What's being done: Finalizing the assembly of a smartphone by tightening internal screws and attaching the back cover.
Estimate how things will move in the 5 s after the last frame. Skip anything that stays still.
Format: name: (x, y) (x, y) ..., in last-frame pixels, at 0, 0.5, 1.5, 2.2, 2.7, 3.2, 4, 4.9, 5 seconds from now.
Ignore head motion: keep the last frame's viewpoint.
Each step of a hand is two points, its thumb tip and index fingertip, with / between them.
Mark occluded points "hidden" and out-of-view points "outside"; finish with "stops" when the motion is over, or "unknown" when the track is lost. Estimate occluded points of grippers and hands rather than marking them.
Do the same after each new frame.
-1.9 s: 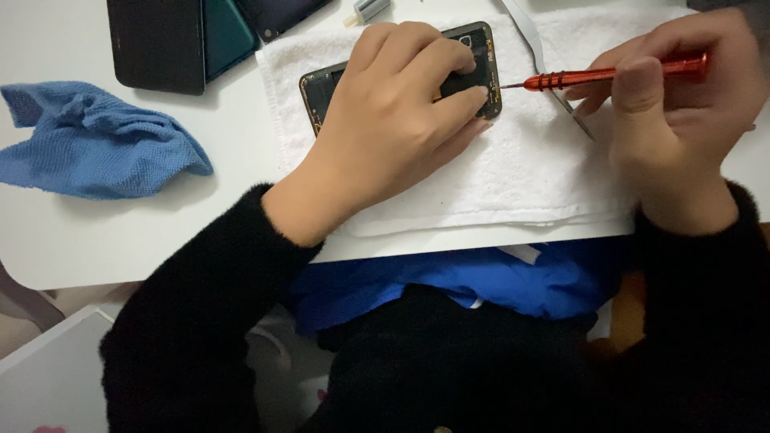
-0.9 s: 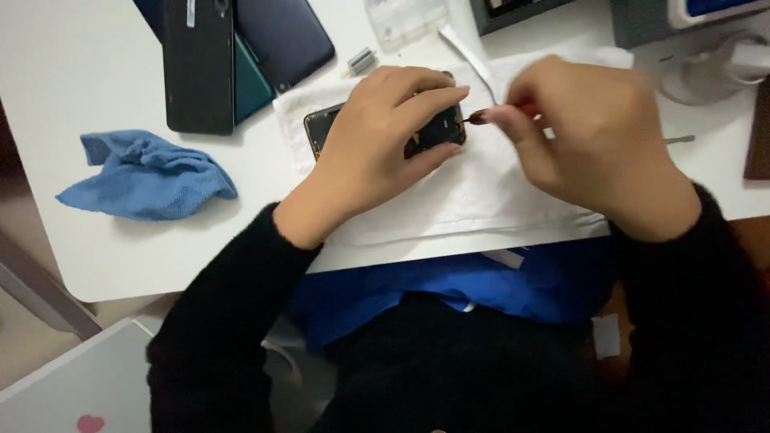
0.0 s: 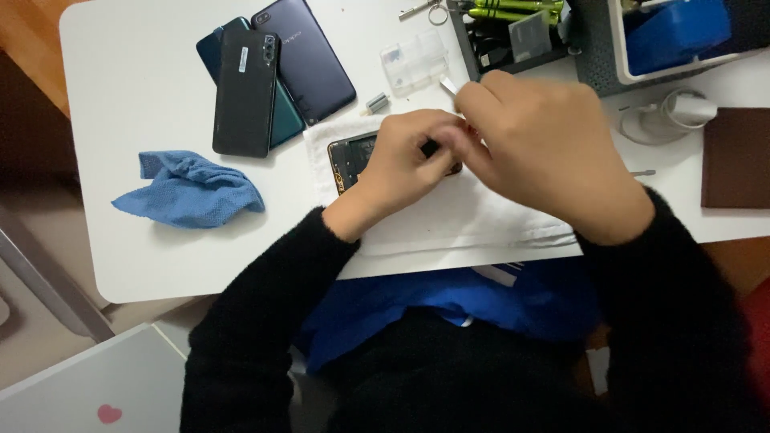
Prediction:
red precision screwdriver: hidden hidden hidden hidden (500, 119) (500, 65) (526, 68) (492, 75) (463, 74)
left hand: (449, 145)/(462, 148) (445, 142)/(466, 144) (452, 146)/(459, 151) (476, 156)/(484, 143) (465, 138)/(456, 107) (399, 84)/(402, 20) (394, 79)/(413, 31) (405, 78)/(425, 45) (436, 104)/(431, 71)
right hand: (452, 127)/(482, 125) (448, 127)/(481, 127) (448, 140)/(478, 128) (455, 122)/(511, 130) (472, 126)/(479, 131) (479, 54)/(473, 63) (500, 50)/(489, 61) (473, 69)/(459, 64) (480, 80)/(460, 75)

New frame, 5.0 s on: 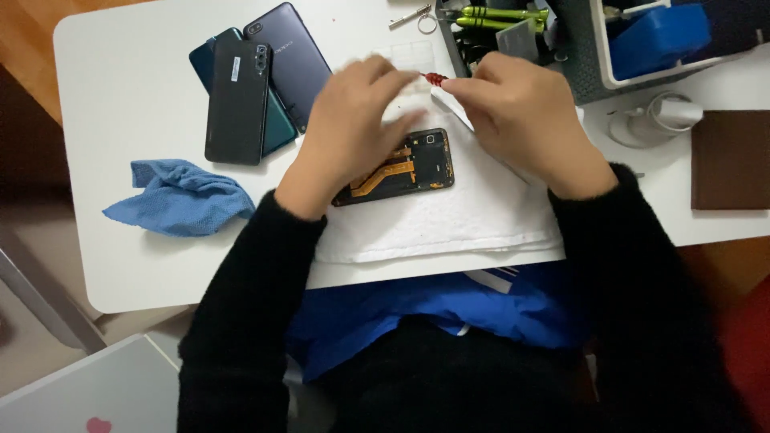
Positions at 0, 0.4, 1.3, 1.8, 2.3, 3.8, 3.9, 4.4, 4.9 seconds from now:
red precision screwdriver: (443, 82) (465, 112) (422, 104) stops
black smartphone body with orange flex cables: (393, 166) (394, 173) (409, 170) (428, 134) (425, 201) hidden hidden (393, 201) (423, 203)
dark phone back cover with stickers: (237, 102) (237, 102) (237, 102) (237, 102) (232, 87) (421, 199) (422, 199) (430, 200) (482, 186)
left hand: (423, 113)/(417, 81) (436, 208)/(420, 131) (424, 170)/(449, 138) (424, 151)/(436, 129) (283, 97)/(227, 70) (403, 226)/(381, 221) (400, 228)/(381, 222) (393, 229)/(383, 220) (438, 245)/(440, 147)
right hand: (465, 88)/(446, 84) (470, 126)/(465, 120) (459, 158)/(441, 116) (455, 144)/(458, 128) (439, 146)/(466, 170) (421, 169)/(421, 130) (419, 170)/(419, 133) (429, 165)/(431, 131) (509, 153)/(500, 151)

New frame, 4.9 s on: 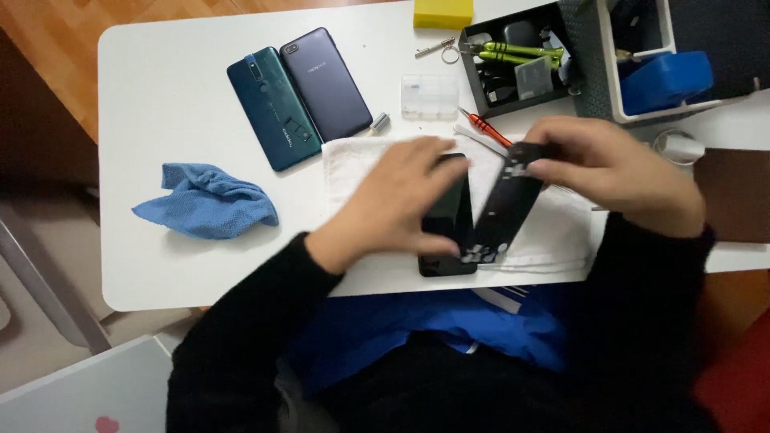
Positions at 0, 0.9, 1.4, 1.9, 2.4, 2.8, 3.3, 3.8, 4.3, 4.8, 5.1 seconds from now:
black smartphone body with orange flex cables: (448, 216) (456, 198) (459, 230) (460, 229) (497, 175) (506, 163) (510, 156) (515, 158) (499, 165) (484, 181) (478, 187)
dark phone back cover with stickers: (503, 204) (601, 199) (472, 228) (470, 228) (504, 174) (515, 162) (518, 154) (521, 156) (508, 162) (485, 179) (478, 185)
left hand: (458, 259)/(466, 166) (472, 283)/(472, 138) (470, 320)/(466, 174) (469, 318)/(460, 163) (482, 252)/(471, 158) (472, 208)/(467, 140) (461, 196)/(468, 138) (472, 214)/(477, 142) (489, 241)/(462, 137) (486, 231)/(474, 142) (480, 236)/(471, 143)
right hand: (531, 175)/(522, 172) (592, 132)/(581, 131) (470, 170)/(459, 144) (458, 167)/(460, 145) (504, 117)/(505, 97) (515, 116)/(536, 89) (533, 112)/(548, 79) (524, 116)/(546, 88) (511, 146)/(539, 111) (483, 228)/(482, 156) (468, 233)/(471, 172)

